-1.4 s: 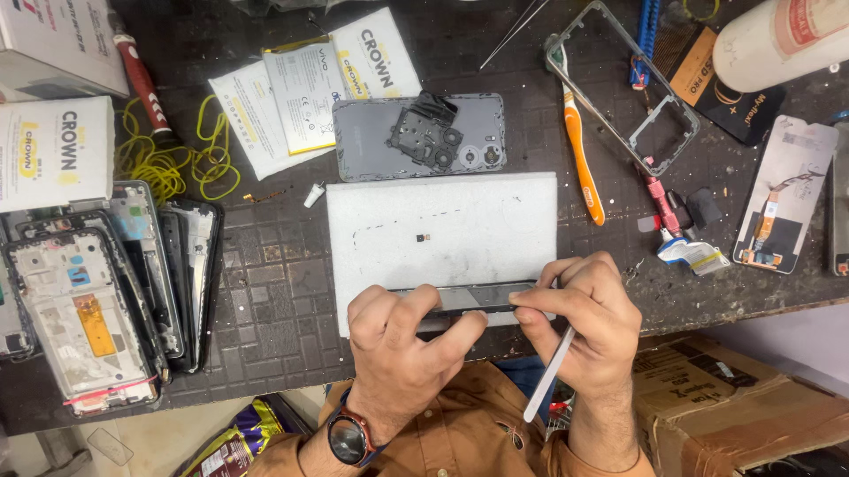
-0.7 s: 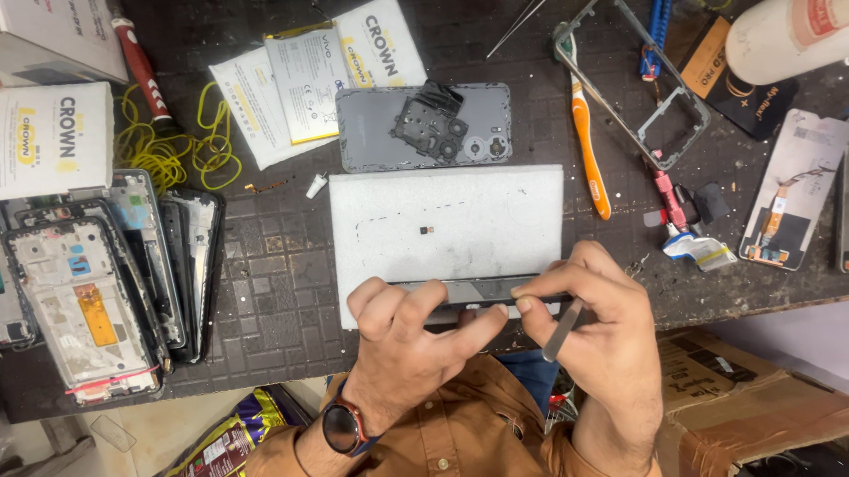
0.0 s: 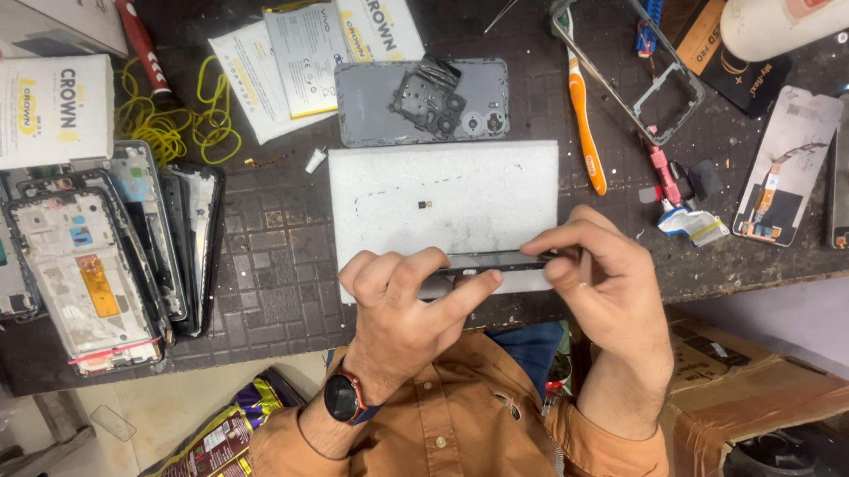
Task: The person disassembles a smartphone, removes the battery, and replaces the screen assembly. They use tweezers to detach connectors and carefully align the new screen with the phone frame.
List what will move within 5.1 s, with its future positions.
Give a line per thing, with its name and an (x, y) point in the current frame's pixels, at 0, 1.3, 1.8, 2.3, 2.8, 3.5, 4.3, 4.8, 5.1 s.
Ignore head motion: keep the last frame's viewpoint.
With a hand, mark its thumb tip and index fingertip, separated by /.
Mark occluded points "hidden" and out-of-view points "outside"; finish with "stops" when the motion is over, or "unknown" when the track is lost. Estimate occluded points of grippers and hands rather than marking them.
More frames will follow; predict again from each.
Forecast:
phone frame with screen and orange flex cable: (464, 266) (454, 272) (439, 270) stops
flat silver tweezers: (585, 268) (553, 241) (618, 203) (596, 228) (572, 239) (564, 237) (560, 243) stops
left hand: (464, 285)/(498, 283) (440, 268)/(439, 244) (429, 254)/(435, 237) (430, 253)/(429, 234) (463, 256)/(462, 234) (462, 258)/(474, 229) stops
right hand: (540, 262)/(532, 250) (525, 244)/(525, 229) (587, 215)/(555, 215) (551, 230)/(563, 212) (522, 243)/(534, 231) (515, 237)/(526, 230) (509, 239)/(515, 232) stops

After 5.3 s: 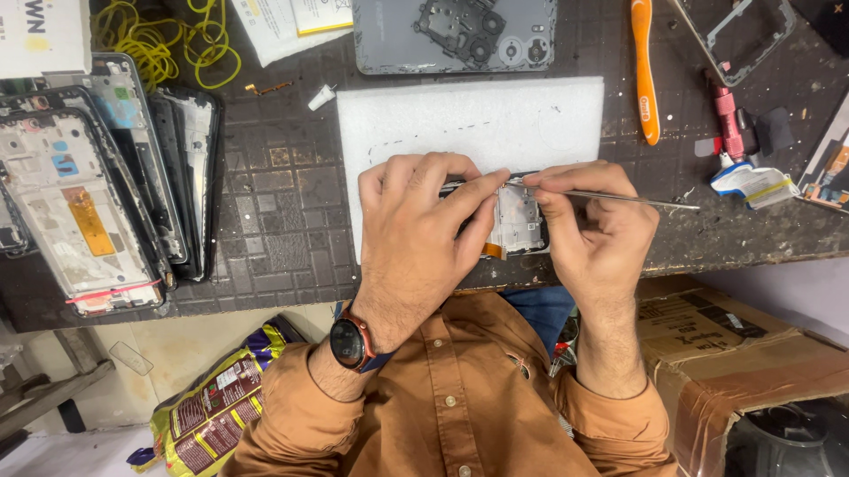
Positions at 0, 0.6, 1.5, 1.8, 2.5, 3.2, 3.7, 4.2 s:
phone frame with screen and orange flex cable: (462, 215) (463, 213) (463, 213) (461, 212) (465, 217) (476, 219) (456, 201) (459, 195)
flat silver tweezers: (601, 196) (604, 190) (607, 189) (604, 191) (713, 197) (745, 204) (778, 209) (626, 147)
left hand: (491, 201)/(502, 173) (491, 199)/(502, 170) (491, 199)/(500, 168) (491, 199)/(500, 168) (492, 198)/(498, 170) (484, 189)/(490, 172) (444, 163)/(453, 149) (458, 160)/(462, 145)
right hand: (541, 186)/(550, 181) (543, 183)/(554, 181) (541, 187)/(558, 179) (537, 183)/(549, 181) (657, 193)/(669, 184) (684, 185)/(689, 182) (724, 211)/(737, 160) (609, 211)/(647, 188)

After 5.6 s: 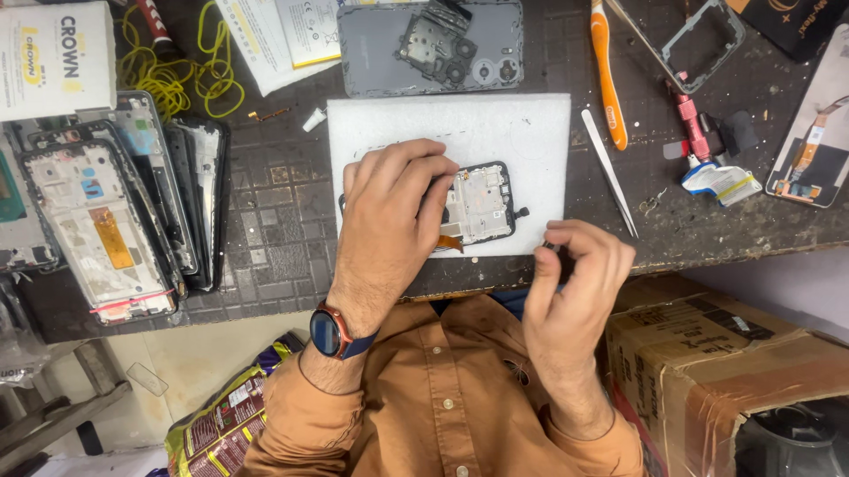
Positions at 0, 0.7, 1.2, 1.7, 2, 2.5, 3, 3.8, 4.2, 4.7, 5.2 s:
phone frame with screen and orange flex cable: (438, 207) (431, 208) (424, 211) stops
small black and silver camera module: (552, 245) (549, 226) (488, 181) stops
small black camera module with flex tab: (523, 212) (523, 212) (523, 212) (523, 212) (523, 212) (523, 212) (518, 220) (506, 206) (466, 189) stops
left hand: (448, 181)/(447, 166) (447, 185)/(449, 173) (445, 184)/(445, 172) (444, 185)/(444, 170) (444, 186)/(444, 172) (444, 185)/(444, 173) (433, 182)/(433, 168) (398, 171)/(403, 149) (406, 176)/(412, 157) stops
right hand: (542, 240)/(555, 235) (543, 219)/(555, 218) (495, 188)/(492, 170) (500, 178)/(491, 170) (494, 185)/(498, 169) (544, 175)/(534, 163) (526, 225)/(530, 209) (516, 210)/(519, 197) (473, 198)/(479, 182) (474, 201)/(481, 185) (471, 198)/(479, 189)

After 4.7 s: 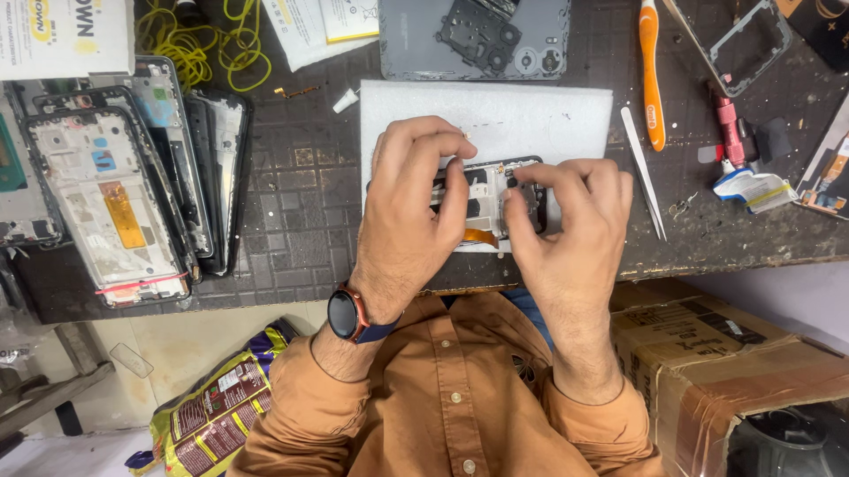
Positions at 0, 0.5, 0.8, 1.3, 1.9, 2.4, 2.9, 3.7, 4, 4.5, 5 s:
tiny black camera module with gold connector: hidden hidden hidden hidden hidden hidden hidden hidden hidden (462, 131) (490, 110)
left hand: (456, 164)/(461, 148) (454, 166)/(463, 150) (455, 167)/(463, 151) (456, 167)/(464, 154) (448, 168)/(464, 153) (459, 166)/(464, 155) (464, 170)/(466, 157) (466, 171)/(468, 158) (457, 166)/(463, 144) (409, 183)/(392, 151) (415, 182)/(399, 147)
right hand: (511, 194)/(522, 178) (508, 191)/(517, 182) (511, 192)/(521, 181) (601, 194)/(597, 196) (503, 201)/(513, 181) (534, 186)/(544, 187) (542, 194)/(558, 204) (568, 192)/(569, 178) (566, 213)/(565, 205) (478, 139)/(476, 110) (485, 105)/(493, 93)

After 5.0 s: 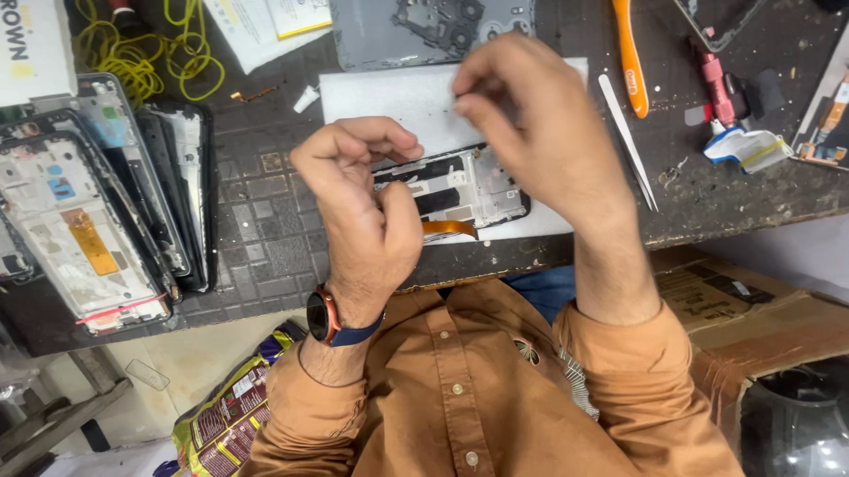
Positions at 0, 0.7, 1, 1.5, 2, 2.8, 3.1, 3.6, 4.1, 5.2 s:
tiny black camera module with gold connector: (458, 101) (489, 167) (488, 169) (480, 163) (489, 164) stops
left hand: (390, 182)/(366, 149) (404, 174)/(373, 139) (411, 169)/(375, 139) (409, 167)/(370, 138) (406, 168)/(370, 138) (403, 174)/(369, 136) (403, 174)/(369, 136) (403, 174)/(368, 136) (379, 191)/(333, 148) (427, 234)/(377, 197)
right hand: (452, 96)/(460, 83) (485, 176)/(505, 173) (477, 178)/(505, 177) (478, 172)/(484, 167) (491, 173)/(496, 168) (492, 173)/(495, 170) (490, 171)/(493, 168) (489, 172)/(502, 162) (552, 209)/(569, 182) (511, 237)/(537, 148)

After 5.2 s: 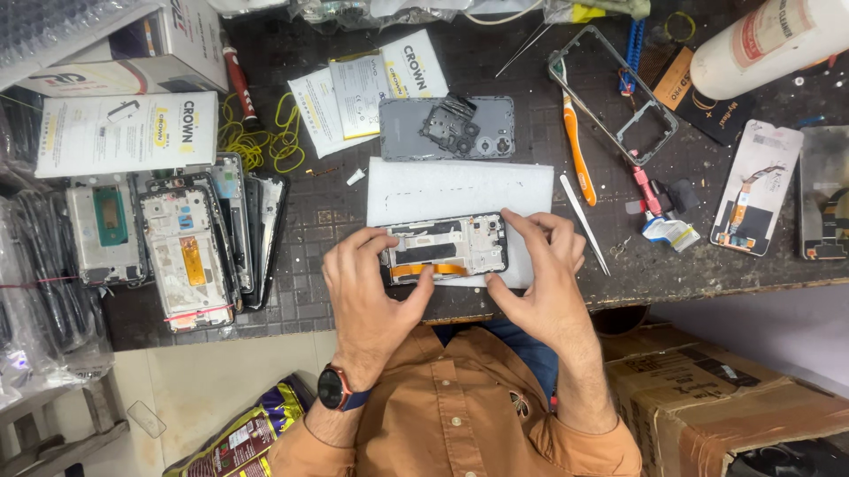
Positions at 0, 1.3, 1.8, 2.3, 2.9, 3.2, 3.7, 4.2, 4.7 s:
silver phone battery with yellow edge: (358, 95) (358, 95) (344, 94) (348, 102) (334, 96) (320, 93) (315, 96) (393, 120) (504, 289)
white Crown paper packet: (367, 93) (367, 93) (367, 93) (333, 113) (321, 106) (309, 103) (297, 97) (338, 83) (338, 83)
left hand: (425, 271)/(391, 240) (438, 261)/(384, 231) (436, 257)/(384, 228) (437, 258)/(387, 229) (435, 260)/(387, 233) (435, 260)/(385, 231) (436, 260)/(386, 231) (410, 275)/(367, 257) (481, 294)/(472, 282)
right hand: (489, 282)/(505, 216) (487, 258)/(507, 212) (358, 146)/(341, 67) (373, 153)/(333, 55) (365, 137)/(314, 42) (349, 131)/(303, 38) (336, 138)/(293, 35) (403, 178)/(378, 72) (490, 328)/(499, 252)

